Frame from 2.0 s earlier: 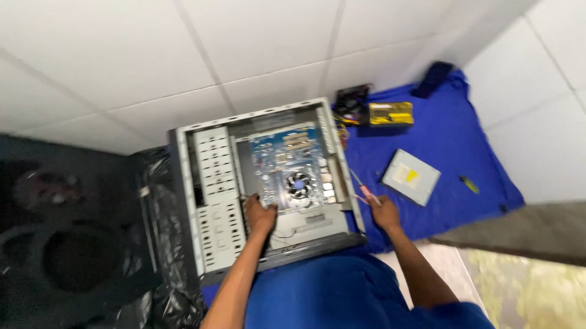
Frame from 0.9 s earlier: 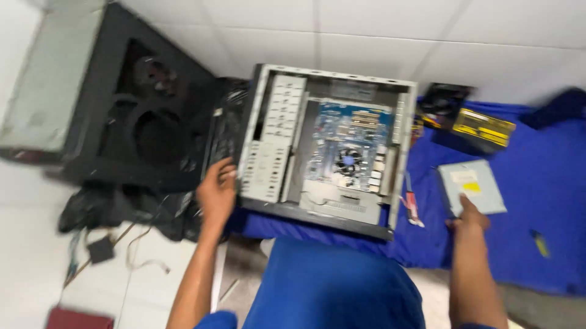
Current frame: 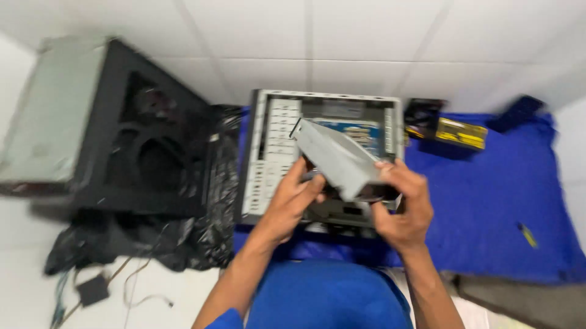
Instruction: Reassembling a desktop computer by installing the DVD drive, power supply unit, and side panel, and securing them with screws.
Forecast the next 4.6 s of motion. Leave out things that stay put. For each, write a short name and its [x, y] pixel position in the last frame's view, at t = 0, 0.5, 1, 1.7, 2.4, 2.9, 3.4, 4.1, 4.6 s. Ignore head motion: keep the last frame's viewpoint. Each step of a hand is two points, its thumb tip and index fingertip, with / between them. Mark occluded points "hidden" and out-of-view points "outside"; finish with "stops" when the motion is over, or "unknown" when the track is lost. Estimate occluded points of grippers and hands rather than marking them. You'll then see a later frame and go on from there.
silver DVD drive with yellow label: [341, 162] [200, 181] [191, 201] [167, 179] [195, 201] [213, 212] [224, 224] [234, 223] [236, 224]
left hand: [324, 178]/[318, 150] [176, 208]/[184, 175] [162, 211]/[180, 194] [156, 184]/[118, 170] [183, 213]/[176, 200] [201, 222]/[197, 210] [211, 233]/[212, 219] [236, 233]/[235, 218] [231, 208]/[236, 205]
right hand: [368, 184]/[384, 170] [294, 215]/[285, 188] [324, 253]/[326, 220] [184, 222]/[165, 188] [326, 240]/[327, 217] [350, 237]/[351, 226] [345, 238]/[349, 229] [348, 240]/[350, 225] [395, 220]/[418, 209]

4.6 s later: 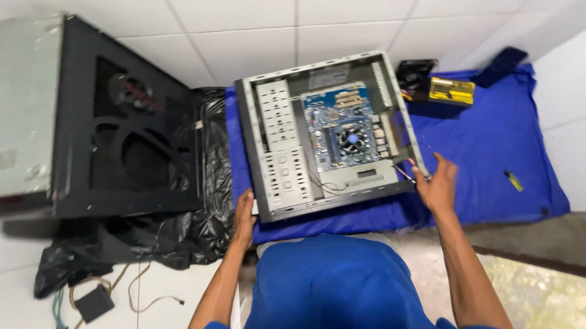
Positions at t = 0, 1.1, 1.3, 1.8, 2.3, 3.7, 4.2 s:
silver DVD drive with yellow label: [255, 207] [244, 195] [242, 194] [240, 198] stops
left hand: [251, 190]/[252, 188] [238, 180]/[244, 186] [233, 183]/[242, 187] [246, 208]/[245, 190] [247, 208]/[242, 193] stops
right hand: [414, 170]/[434, 155] [409, 175]/[414, 176] [408, 174]/[412, 175] [329, 187]/[324, 179] [313, 202]/[301, 192] [311, 193]/[289, 188] [314, 196]/[293, 192]

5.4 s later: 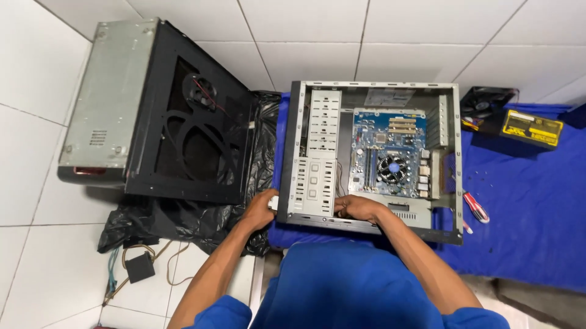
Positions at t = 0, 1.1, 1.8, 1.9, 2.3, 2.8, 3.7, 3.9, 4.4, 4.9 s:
silver DVD drive with yellow label: [274, 203] [236, 180] [233, 197] [237, 200] [248, 201] [259, 200] [267, 204] stops
thin black case wires: [340, 183] [340, 183] [340, 183] [338, 186] [332, 197] [344, 199] stops
left hand: [276, 213]/[282, 197] [201, 172]/[207, 180] [222, 212]/[222, 195] [223, 212]/[224, 196] [235, 211]/[236, 195] [250, 206]/[254, 193] [270, 216]/[275, 184] [273, 218]/[276, 195] stops
right hand: [343, 215]/[326, 205] [293, 200]/[276, 174] [253, 206]/[242, 177] [273, 190]/[265, 158] [357, 182]/[360, 161] [366, 190]/[365, 175] [365, 194]/[360, 185] [368, 193]/[364, 186] [365, 196]/[360, 189] [363, 195]/[358, 189]

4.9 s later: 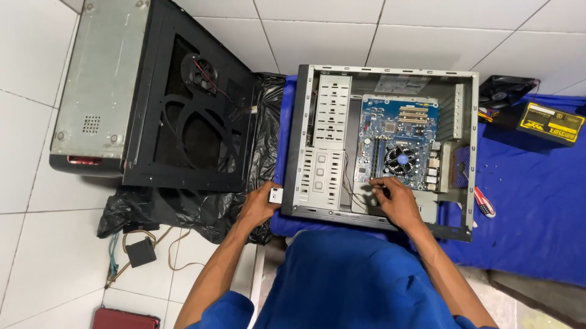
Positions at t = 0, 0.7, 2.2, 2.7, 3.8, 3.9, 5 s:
silver DVD drive with yellow label: [276, 196] [260, 190] [248, 196] [261, 196] [264, 202] [264, 204] [270, 198]
left hand: [280, 207]/[281, 190] [251, 199]/[246, 179] [231, 206]/[233, 191] [248, 202]/[250, 190] [262, 210]/[266, 198] [267, 213]/[271, 200] [268, 204]/[271, 191]
right hand: [374, 192]/[370, 185] [366, 183]/[360, 176] [331, 174]/[330, 144] [394, 195]/[398, 178] [359, 235]/[373, 221] [355, 238]/[368, 223] [356, 234]/[365, 218]

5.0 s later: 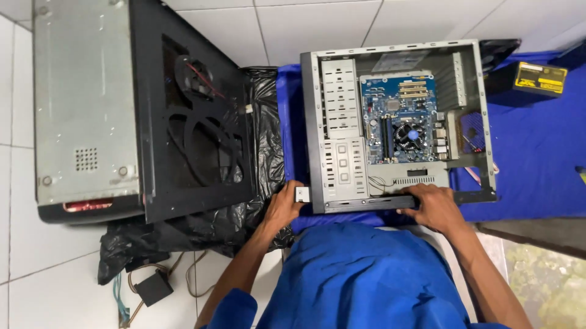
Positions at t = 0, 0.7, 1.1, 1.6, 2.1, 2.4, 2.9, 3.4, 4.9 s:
silver DVD drive with yellow label: [302, 195] [297, 198] [305, 191] [305, 194] [305, 194] [292, 196] [264, 198] [317, 201] [420, 154]
left hand: [301, 202]/[301, 187] [294, 209]/[294, 190] [291, 203]/[291, 184] [287, 205]/[288, 188] [292, 206]/[291, 187] [292, 207]/[291, 191] [253, 220]/[241, 207] [273, 199]/[279, 206] [401, 148]/[385, 144]
right hand: [399, 212]/[403, 194] [376, 224]/[363, 209] [386, 212]/[384, 203] [376, 216]/[377, 209] [376, 214]/[379, 206] [366, 217]/[371, 203] [369, 214]/[372, 198] [384, 213]/[373, 193] [475, 163]/[453, 165]

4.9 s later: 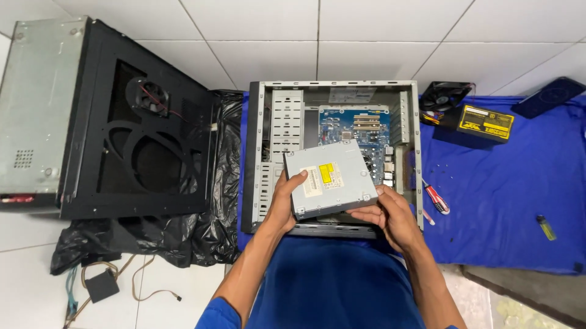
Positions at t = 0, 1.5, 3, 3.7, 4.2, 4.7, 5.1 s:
silver DVD drive with yellow label: [330, 178] [315, 141] [327, 143] stops
red and white screwdriver: [434, 196] [370, 204] [370, 200] [366, 194] stops
left hand: [304, 171]/[303, 166] [301, 168]/[295, 135] [324, 171]/[313, 142] [323, 170]/[312, 150] [323, 169]/[311, 146] stops
right hand: [380, 191]/[364, 191] [379, 216]/[375, 196] [372, 203]/[378, 191] [364, 204]/[368, 198] [368, 205]/[380, 183] [375, 199]/[379, 198] [372, 198]/[374, 194]

